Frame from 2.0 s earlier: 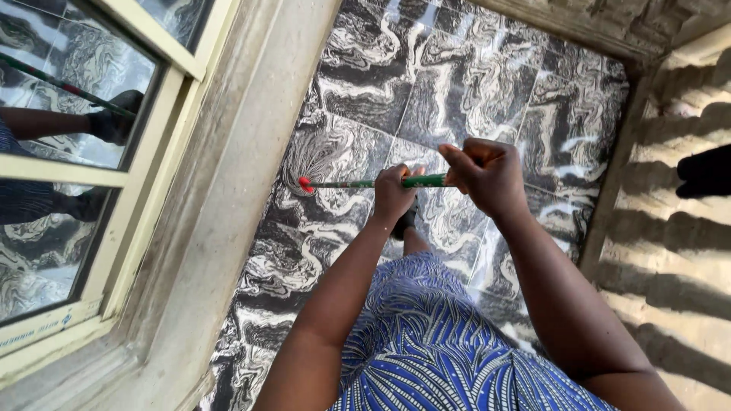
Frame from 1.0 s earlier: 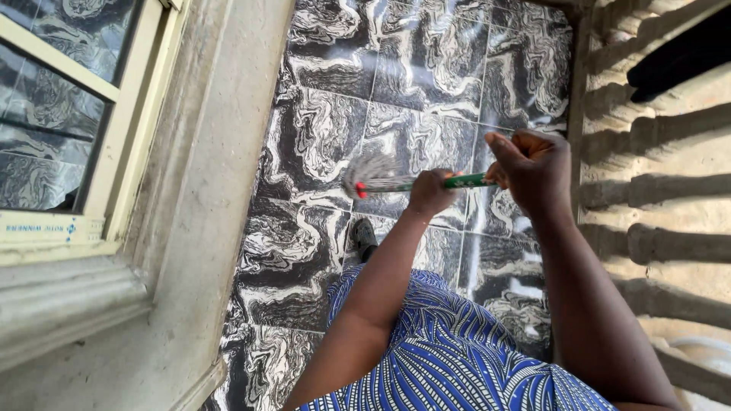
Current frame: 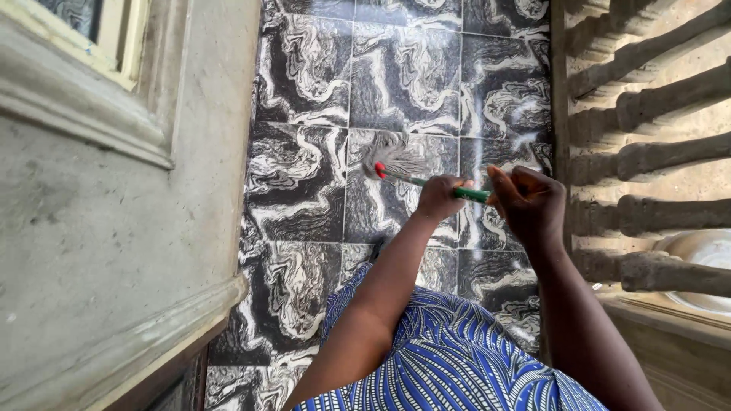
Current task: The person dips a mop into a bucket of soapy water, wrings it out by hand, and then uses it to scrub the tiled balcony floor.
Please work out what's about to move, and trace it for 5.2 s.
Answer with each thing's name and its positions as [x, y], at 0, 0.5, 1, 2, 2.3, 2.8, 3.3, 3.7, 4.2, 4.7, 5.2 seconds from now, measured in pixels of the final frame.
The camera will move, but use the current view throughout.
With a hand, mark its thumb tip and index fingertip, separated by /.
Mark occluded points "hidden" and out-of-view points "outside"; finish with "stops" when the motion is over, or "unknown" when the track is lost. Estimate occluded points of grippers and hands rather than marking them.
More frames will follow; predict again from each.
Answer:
string mop with green floral handle: [416, 182] [333, 257] [389, 316] outside outside outside outside outside outside outside outside
left hand: [472, 184]/[463, 193] [403, 246]/[391, 249] [434, 313]/[439, 304] outside outside outside outside outside outside outside outside
right hand: [493, 173]/[496, 192] [400, 277]/[413, 295] [413, 387]/[413, 391] outside outside outside outside outside outside outside [286, 401]/[293, 398]

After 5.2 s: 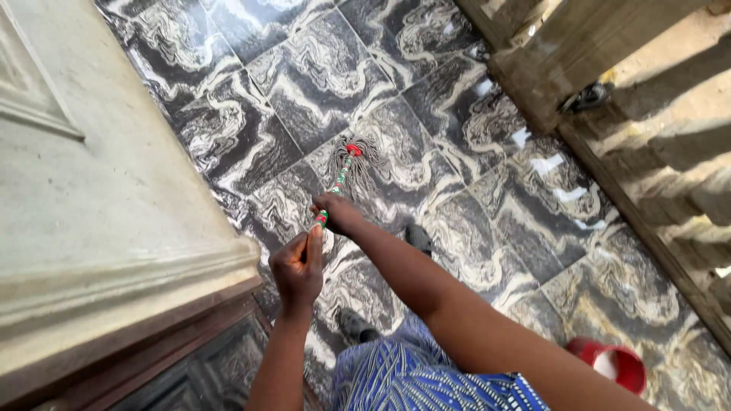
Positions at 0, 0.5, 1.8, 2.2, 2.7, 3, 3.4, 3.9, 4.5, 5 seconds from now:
string mop with green floral handle: [338, 185] [357, 110] [337, 47] [384, 71] [319, 109] [385, 119] [464, 133] [427, 201] [518, 202] [488, 121]
left hand: [316, 230]/[319, 256] [289, 87]/[293, 119] [297, 21]/[303, 49] [337, 60]/[342, 85] [296, 93]/[309, 120] [315, 111]/[324, 131] [417, 143]/[425, 160] [422, 207]/[434, 239] [488, 232]/[504, 253] [506, 117]/[500, 150]
right hand: [313, 210]/[319, 208] [327, 156]/[325, 149] [308, 90]/[312, 93] [350, 112]/[354, 116] [300, 159]/[297, 152] [361, 163]/[359, 160] [438, 172]/[430, 163] [377, 244]/[395, 237] [480, 236]/[481, 231] [444, 164]/[448, 161]

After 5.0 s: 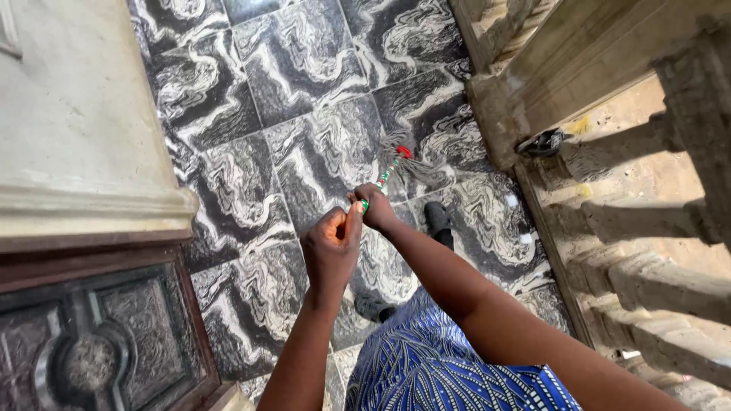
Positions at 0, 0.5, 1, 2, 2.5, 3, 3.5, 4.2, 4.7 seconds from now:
string mop with green floral handle: [382, 183] [364, 71] [380, 41] outside outside [381, 29] [406, 42] [477, 118] [519, 232]
left hand: [358, 206]/[343, 238] [301, 34]/[304, 65] outside outside outside outside outside [464, 12]/[454, 45] [518, 193]/[509, 226]
right hand: [349, 200]/[356, 197] [328, 105]/[339, 110] [332, 89]/[341, 98] [381, 37]/[387, 47] [396, 32]/[403, 40] [377, 79]/[379, 77] [395, 80]/[402, 89] [458, 150]/[458, 145] [484, 232]/[486, 226]

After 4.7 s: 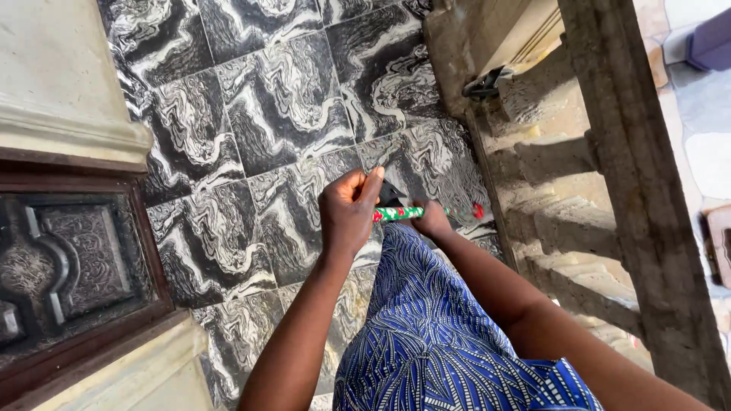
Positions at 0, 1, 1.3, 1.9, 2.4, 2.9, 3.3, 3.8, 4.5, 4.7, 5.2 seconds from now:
string mop with green floral handle: [420, 212] [477, 297] [438, 275] [474, 346] [443, 270] [505, 289] [449, 319] [526, 309] [426, 396] outside [505, 351]
left hand: [379, 170]/[373, 201] [472, 336]/[474, 369] [511, 356]/[516, 386] outside [500, 366]/[511, 382] [511, 357]/[522, 376] [512, 402]/outside [512, 371]/[525, 388] outside outside outside
right hand: [408, 214]/[412, 208] [454, 281]/[452, 277] [402, 273]/[410, 267] [421, 314]/[432, 311] [408, 270]/[411, 265] [469, 265]/[469, 261] [418, 316]/[409, 299] [502, 289]/[490, 277] [407, 381]/[400, 375] [436, 374]/[419, 373] [494, 321]/[480, 311]

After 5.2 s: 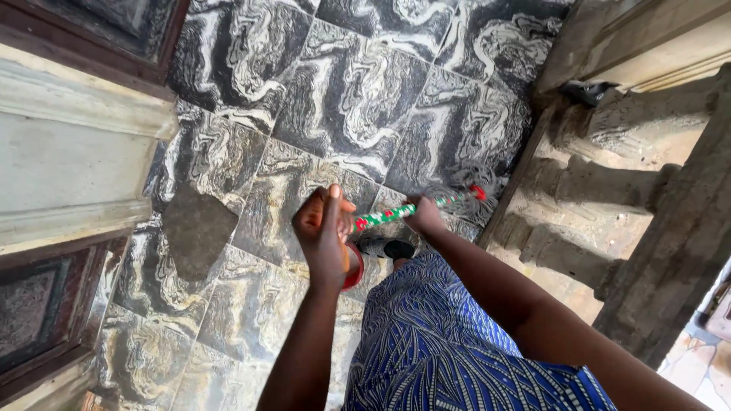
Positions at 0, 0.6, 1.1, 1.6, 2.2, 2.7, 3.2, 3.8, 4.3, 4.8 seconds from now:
string mop with green floral handle: [411, 209] [338, 124] [356, 98] outside [341, 45] outside [221, 22] [197, 24] [219, 46] [273, 75]
left hand: [333, 190]/[344, 217] [304, 158]/[303, 184] [274, 73]/[276, 106] outside/[218, 12] outside/[248, 14] outside outside outside outside outside/[155, 23]
right hand: [409, 220]/[405, 206] [323, 142]/[328, 138] [348, 125]/[355, 130] [271, 39]/[283, 45] [350, 87]/[351, 86] [244, 33]/[256, 39] [252, 80]/[246, 68] [219, 84]/[214, 80] [245, 100]/[241, 87] [289, 110]/[291, 106]

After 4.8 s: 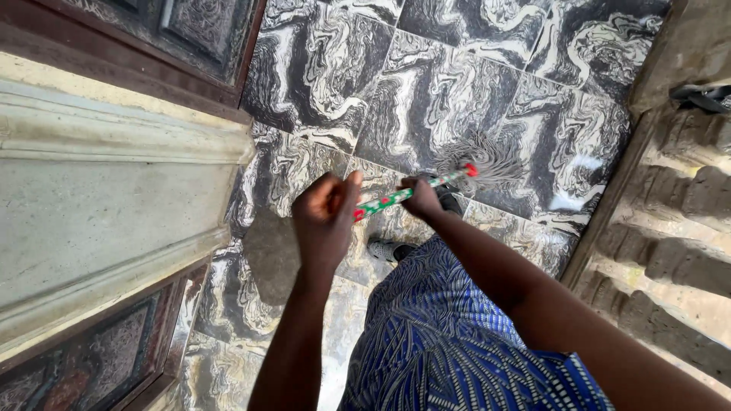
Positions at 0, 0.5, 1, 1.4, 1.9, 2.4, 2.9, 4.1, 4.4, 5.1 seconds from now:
string mop with green floral handle: [416, 191] [264, 164] [283, 191] [265, 147] [195, 169] [286, 158] [239, 117] outside [118, 28] outside
left hand: [357, 178]/[351, 205] [280, 222]/[276, 247] [140, 187]/[156, 214] [170, 142]/[182, 174] outside/[11, 203] [112, 110]/[136, 139] [164, 124]/[173, 150] outside/[74, 10] outside outside
right hand: [400, 192]/[399, 186] [268, 183]/[270, 181] [303, 205]/[295, 193] [281, 176]/[274, 168] [214, 188]/[210, 184] [308, 182]/[298, 173] [266, 152]/[250, 144] [227, 35]/[231, 37] [157, 72]/[163, 70] [141, 13]/[156, 19]

